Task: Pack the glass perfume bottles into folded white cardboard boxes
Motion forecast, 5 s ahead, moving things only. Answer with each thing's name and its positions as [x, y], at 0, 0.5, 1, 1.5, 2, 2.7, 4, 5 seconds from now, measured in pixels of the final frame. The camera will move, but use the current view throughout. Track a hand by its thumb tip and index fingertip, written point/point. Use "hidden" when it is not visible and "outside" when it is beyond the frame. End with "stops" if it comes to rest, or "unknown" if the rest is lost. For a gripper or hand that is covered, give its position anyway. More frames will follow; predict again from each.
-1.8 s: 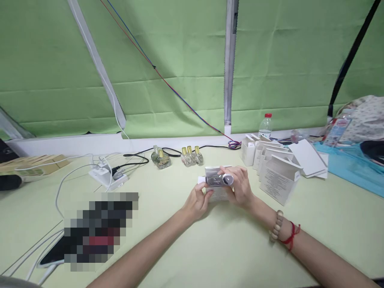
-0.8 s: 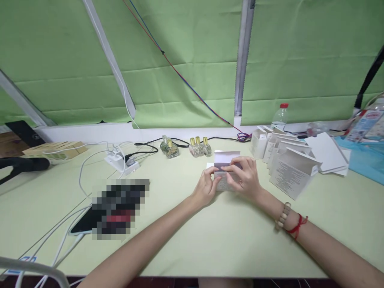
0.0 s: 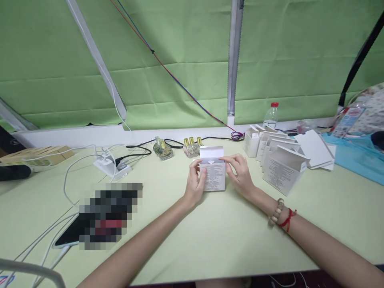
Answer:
white cardboard perfume box: [213, 174] [214, 176] [215, 175] [214, 175] [212, 165] [205, 167] [201, 161] [211, 165]
left hand: [204, 171]/[201, 161] [206, 176]/[208, 169] [207, 176]/[210, 167] [209, 174]/[199, 159] [211, 172]/[207, 163] [199, 164]/[200, 163] [196, 162]/[195, 164] [207, 168]/[205, 162]
right hand: [227, 164]/[219, 159] [229, 167]/[218, 157] [227, 167]/[223, 156] [227, 164]/[225, 153] [213, 180]/[215, 161] [211, 187]/[217, 155] [214, 171]/[212, 172] [222, 161]/[210, 167]

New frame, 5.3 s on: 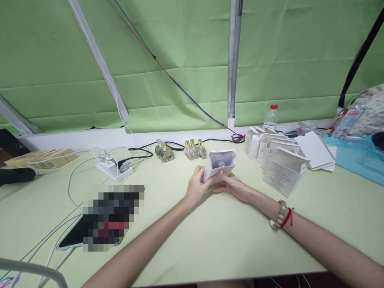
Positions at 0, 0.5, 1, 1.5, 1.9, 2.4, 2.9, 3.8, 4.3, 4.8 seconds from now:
white cardboard perfume box: [219, 166] [227, 161] [228, 159] [225, 160] [217, 171] [216, 172] [205, 165] stops
left hand: [214, 174]/[212, 172] [218, 179]/[213, 175] [216, 177]/[215, 171] [215, 176]/[212, 176] [224, 191]/[209, 162] [225, 197]/[218, 171] [217, 180]/[204, 165] [209, 177]/[211, 164] stops
right hand: [218, 170]/[212, 169] [237, 155]/[217, 163] [234, 157]/[218, 162] [222, 164]/[216, 165] [219, 167]/[213, 169] [218, 169]/[211, 171] [215, 179]/[217, 158] [218, 182]/[213, 163] [220, 177]/[213, 164] [221, 177]/[213, 163]

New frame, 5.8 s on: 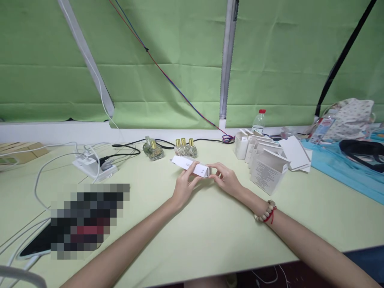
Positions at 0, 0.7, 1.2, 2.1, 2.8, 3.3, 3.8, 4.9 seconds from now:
white cardboard perfume box: [192, 166] [196, 167] [205, 160] [208, 163] [213, 159] [215, 159] [214, 159] [204, 168]
left hand: [201, 175]/[200, 163] [205, 181]/[208, 169] [209, 184]/[217, 173] [209, 183]/[208, 163] [202, 172]/[198, 176] [202, 173]/[201, 176] [203, 173]/[201, 177] [211, 192]/[201, 158]
right hand: [211, 175]/[206, 168] [211, 185]/[203, 165] [209, 176]/[207, 169] [211, 169]/[204, 168] [213, 163]/[208, 162] [217, 160]/[210, 160] [216, 160]/[209, 161] [209, 192]/[200, 174]

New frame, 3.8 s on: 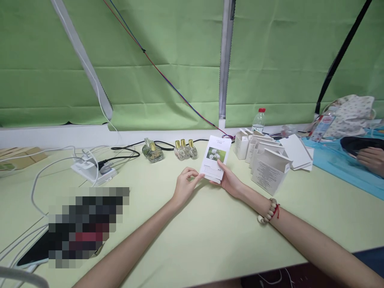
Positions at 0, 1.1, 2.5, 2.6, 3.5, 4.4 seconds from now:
white cardboard perfume box: [215, 160] [204, 170] [205, 166] [206, 165] [194, 166] [199, 175]
left hand: [203, 174]/[201, 178] [213, 194]/[201, 159] [209, 186]/[202, 160] [207, 183]/[203, 160] [202, 173]/[193, 164] [193, 179]/[194, 164]
right hand: [216, 161]/[210, 162] [210, 194]/[201, 176] [210, 171]/[201, 172] [209, 173]/[202, 168] [208, 184]/[201, 173] [210, 177]/[211, 160]

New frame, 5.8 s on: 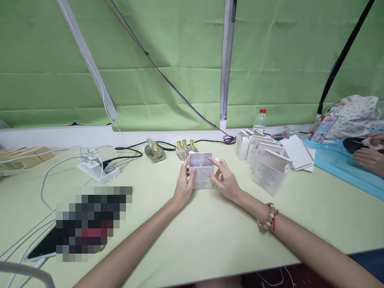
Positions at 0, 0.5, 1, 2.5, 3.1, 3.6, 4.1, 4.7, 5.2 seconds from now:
left hand: [194, 170]/[190, 157] [193, 170]/[190, 156] [192, 171]/[189, 160] [193, 172]/[195, 167] [193, 173]/[198, 166] [196, 174]/[201, 168] [201, 177]/[204, 166] [201, 180]/[202, 168] [199, 179]/[202, 170]

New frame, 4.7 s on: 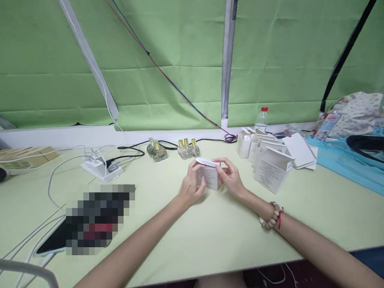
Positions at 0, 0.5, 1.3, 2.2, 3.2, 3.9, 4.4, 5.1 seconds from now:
white cardboard perfume box: [208, 174] [207, 173] [208, 173] [207, 173] [211, 172] [209, 171] [208, 174] [191, 160]
left hand: [203, 178]/[204, 166] [201, 177]/[204, 168] [201, 177]/[205, 166] [201, 177]/[203, 163] [206, 174]/[200, 161] [213, 184]/[204, 172] [214, 184]/[207, 170] [193, 166]/[185, 161]
right hand: [216, 166]/[213, 164] [215, 169]/[210, 166] [212, 170]/[211, 165] [209, 176]/[212, 165] [212, 172]/[217, 162] [210, 179]/[218, 181] [213, 174]/[218, 173] [214, 179]/[209, 176]

